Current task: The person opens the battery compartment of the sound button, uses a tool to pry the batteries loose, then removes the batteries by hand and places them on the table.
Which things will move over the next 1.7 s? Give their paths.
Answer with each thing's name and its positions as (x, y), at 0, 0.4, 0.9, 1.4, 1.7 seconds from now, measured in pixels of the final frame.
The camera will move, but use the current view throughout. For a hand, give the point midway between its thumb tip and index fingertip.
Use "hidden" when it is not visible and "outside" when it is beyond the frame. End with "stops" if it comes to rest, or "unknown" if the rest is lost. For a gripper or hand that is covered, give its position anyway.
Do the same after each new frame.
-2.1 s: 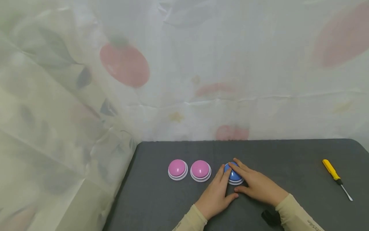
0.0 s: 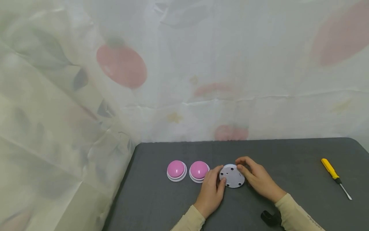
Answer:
white battery cover: (234, 171) (236, 171) (236, 177) (233, 183) (233, 184)
left hand: (220, 174) (220, 174) (226, 177) stops
right hand: (233, 165) (232, 166) (230, 172) (230, 179) (231, 183)

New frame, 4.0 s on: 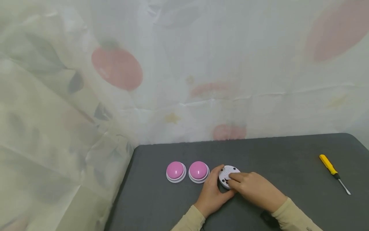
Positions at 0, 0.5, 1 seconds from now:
white battery cover: (229, 180) (231, 174) (235, 168)
right hand: (228, 186) (232, 180) (234, 173)

